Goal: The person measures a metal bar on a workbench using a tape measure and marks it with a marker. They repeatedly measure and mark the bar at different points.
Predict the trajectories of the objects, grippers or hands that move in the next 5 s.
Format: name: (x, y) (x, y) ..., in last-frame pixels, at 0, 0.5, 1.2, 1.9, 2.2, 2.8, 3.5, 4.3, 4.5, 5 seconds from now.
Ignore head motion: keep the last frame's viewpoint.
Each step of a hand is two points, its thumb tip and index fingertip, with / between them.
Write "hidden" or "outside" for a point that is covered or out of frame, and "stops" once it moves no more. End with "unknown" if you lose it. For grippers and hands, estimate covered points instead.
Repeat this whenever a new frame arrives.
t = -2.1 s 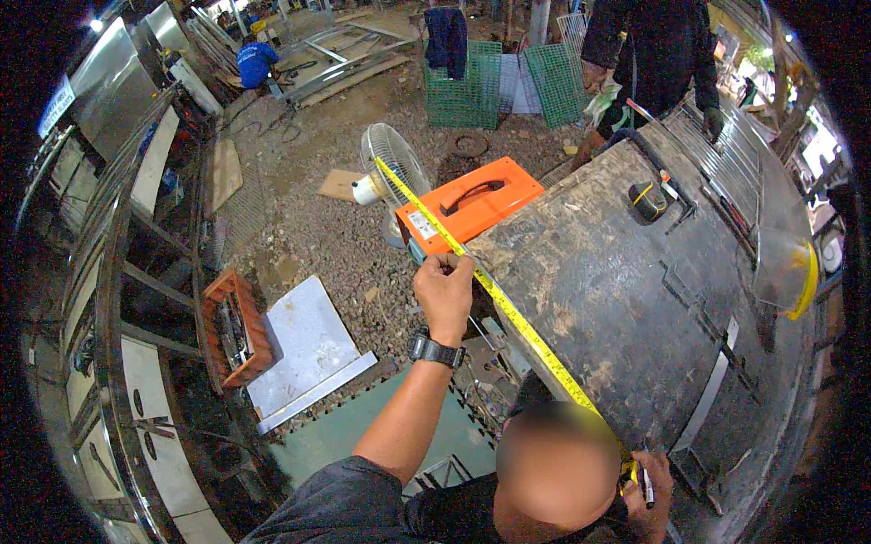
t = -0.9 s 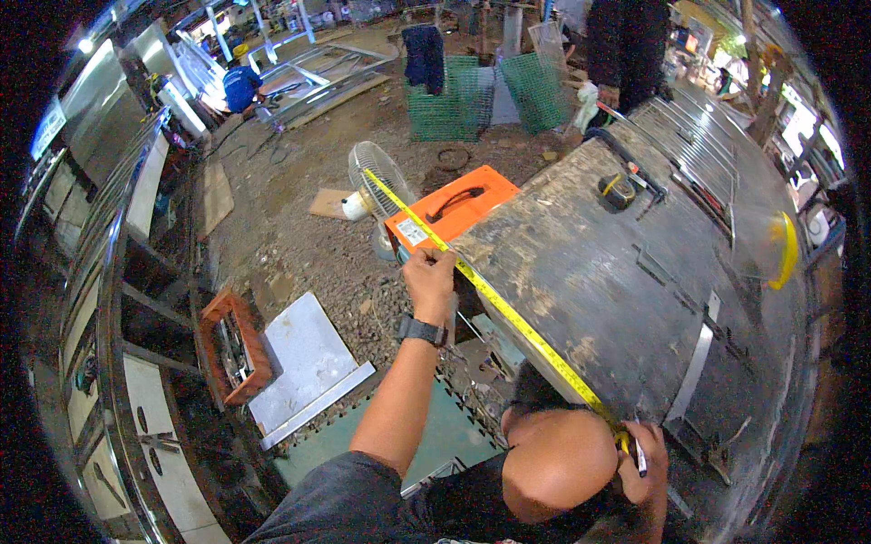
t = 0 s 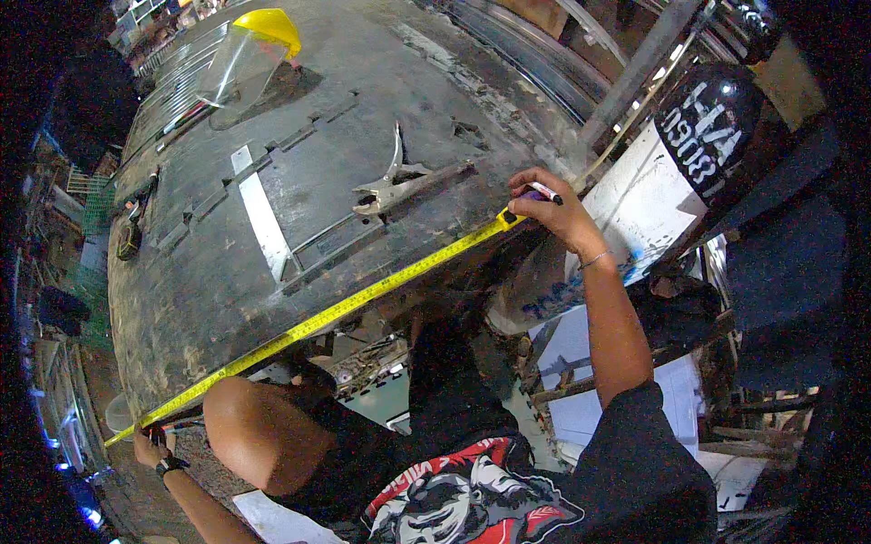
yellow tape measure: (347, 307) (345, 313) (356, 311) (355, 323) (355, 324) (355, 325) (349, 323) (347, 329) stops
white marker pen: (544, 193) (541, 195) (534, 206) (513, 207) (513, 207) (509, 203) stops
left hand: (139, 418)/(138, 419) (128, 423)/(129, 420) (126, 424)/(128, 421) (128, 428)/(130, 425) (127, 428)/(129, 426) (127, 430)/(129, 428) (124, 429)/(126, 425) (128, 434)/(133, 437) stops
right hand: (511, 208)/(511, 190) (512, 206)/(514, 192) (513, 208)/(517, 183) (484, 233)/(504, 189) (487, 235)/(500, 189) (490, 235)/(499, 189) (489, 235)/(499, 190) (489, 236)/(493, 190) stops

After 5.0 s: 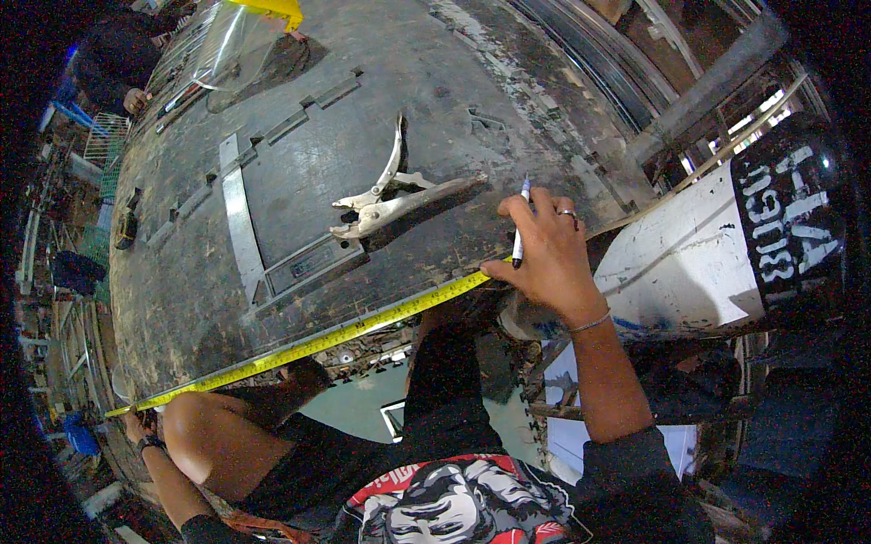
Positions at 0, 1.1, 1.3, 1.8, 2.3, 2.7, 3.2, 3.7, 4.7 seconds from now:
yellow tape measure: (338, 336) (330, 338) (330, 334) (322, 329) (323, 339) (310, 345) (300, 342) (290, 345) (333, 322)
white marker pen: (520, 228) (525, 232) (519, 230) (514, 226) (519, 229) (532, 230) (538, 229) (540, 228) (526, 228)
right hand: (494, 267)/(508, 213) (497, 270)/(513, 217) (494, 268)/(511, 216) (492, 262)/(507, 211) (494, 266)/(509, 213) (505, 264)/(516, 208) (505, 259)/(520, 202) (506, 258)/(525, 201) (495, 261)/(515, 209)

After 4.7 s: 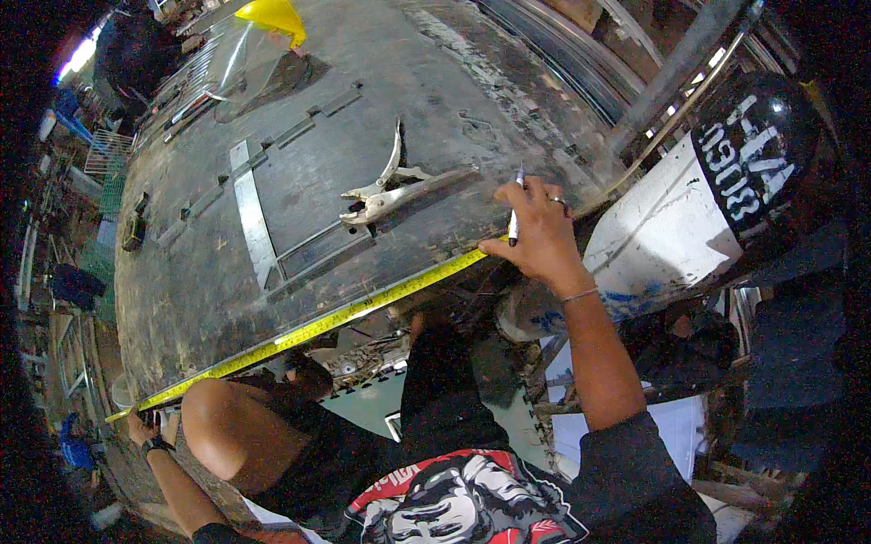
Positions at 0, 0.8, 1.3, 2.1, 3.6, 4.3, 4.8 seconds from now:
yellow tape measure: (338, 320) (329, 330) (329, 334) (323, 321) (259, 353) (242, 360) (242, 359)
white marker pen: (516, 212) (505, 212) (505, 211) (512, 207) (555, 208) (563, 207) (566, 204)
right hand: (490, 245)/(504, 195) (486, 248)/(496, 197) (489, 249)/(495, 198) (491, 245)/(501, 193) (529, 228)/(541, 179) (535, 223)/(546, 175) (544, 218)/(553, 172)

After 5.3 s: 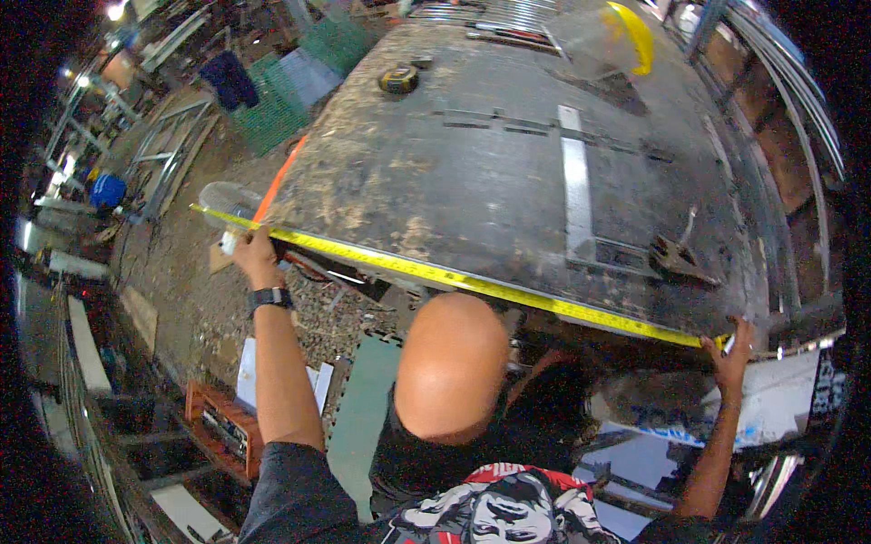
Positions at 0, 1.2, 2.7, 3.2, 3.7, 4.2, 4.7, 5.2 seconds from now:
yellow tape measure: (470, 283) (533, 300) (571, 274) (451, 257) (403, 261) (377, 257) stops
white marker pen: (729, 343) (729, 342) (708, 374) (743, 337) (735, 348) hidden hidden hidden
left hand: (263, 224)/(263, 228) (252, 226)/(247, 223) (560, 261)/(544, 267) (295, 223)/(299, 238) (282, 230)/(287, 238) (271, 230)/(275, 239) stops
right hand: (707, 341)/(735, 316) (714, 332)/(731, 320) (698, 345)/(719, 338) (737, 322)/(750, 310) (719, 325)/(739, 324) (707, 319)/(731, 316) (704, 316)/(722, 311) (704, 315)/(720, 310)

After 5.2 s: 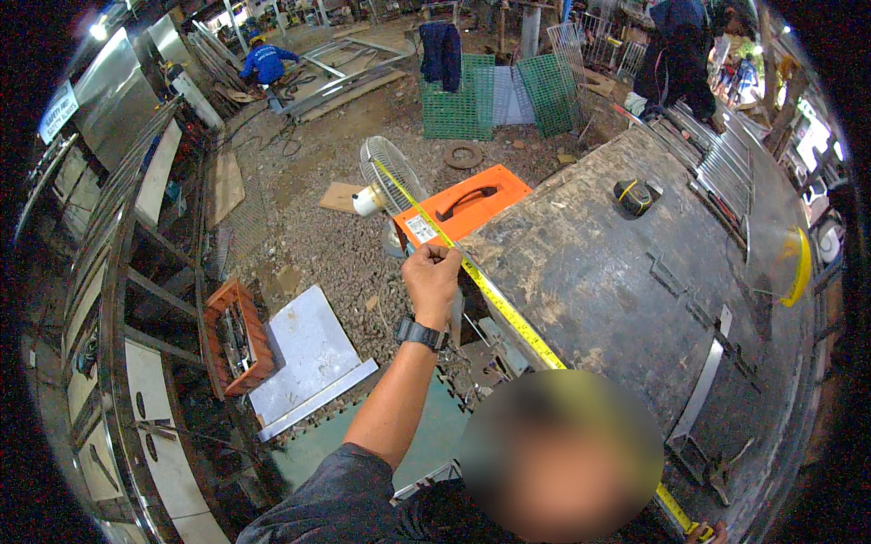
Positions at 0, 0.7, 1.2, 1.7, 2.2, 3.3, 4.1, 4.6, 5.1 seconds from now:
yellow tape measure: (533, 340) (536, 341) (536, 343) (612, 459) (613, 463) (604, 455) stops
left hand: (454, 249)/(449, 257) (455, 249)/(451, 258) (454, 250)/(448, 258) (391, 218)/(393, 206) (395, 189)/(400, 192) (397, 192)/(402, 192) (400, 199)/(399, 193) (390, 201)/(389, 190) (399, 197)/(405, 190)
right hand: (705, 522)/(716, 523) (705, 523)/(718, 522) (702, 524)/(716, 523) (696, 540)/(711, 539) (695, 543)/(709, 543) (687, 535)/(716, 527) stops

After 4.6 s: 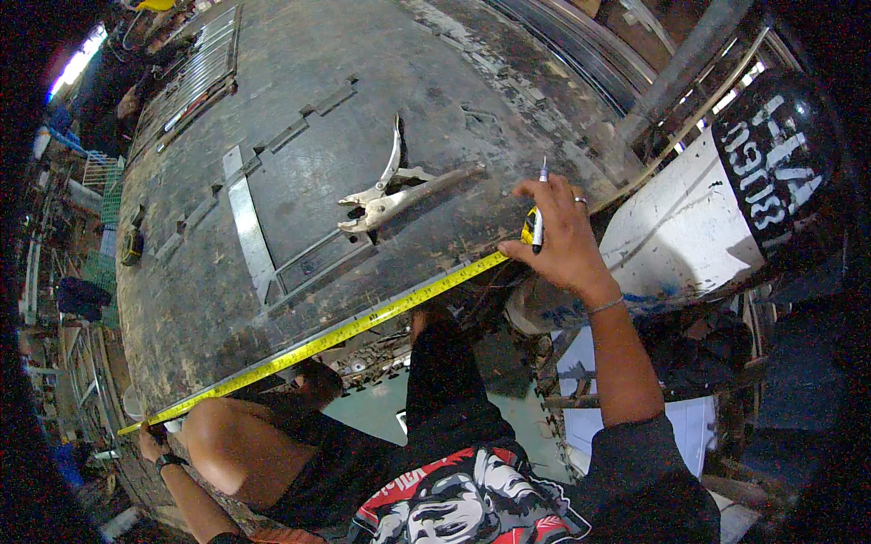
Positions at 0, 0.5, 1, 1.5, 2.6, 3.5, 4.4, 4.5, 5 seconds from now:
yellow tape measure: (347, 330) (347, 332) (344, 332) (323, 342) (347, 339) (335, 338) (310, 295) (458, 254) (512, 190)
white marker pen: (539, 211) (538, 210) (534, 209) (544, 213) (528, 214) (537, 208) (472, 265) (503, 257) (523, 192)
left hand: (150, 422)/(144, 419) (143, 419)/(141, 411) (145, 415)/(146, 410) (144, 419)/(148, 418) (138, 417)/(143, 414) (142, 417)/(148, 413) (319, 364)/(326, 351) (346, 389)/(343, 358) (232, 216)/(227, 195)
right hand: (510, 243)/(526, 191) (510, 245)/(525, 190) (506, 245)/(520, 189) (514, 244)/(527, 188) (506, 250)/(517, 194) (510, 241)/(524, 189) (421, 247)/(459, 218) (459, 229)/(497, 205) (496, 182)/(519, 158)

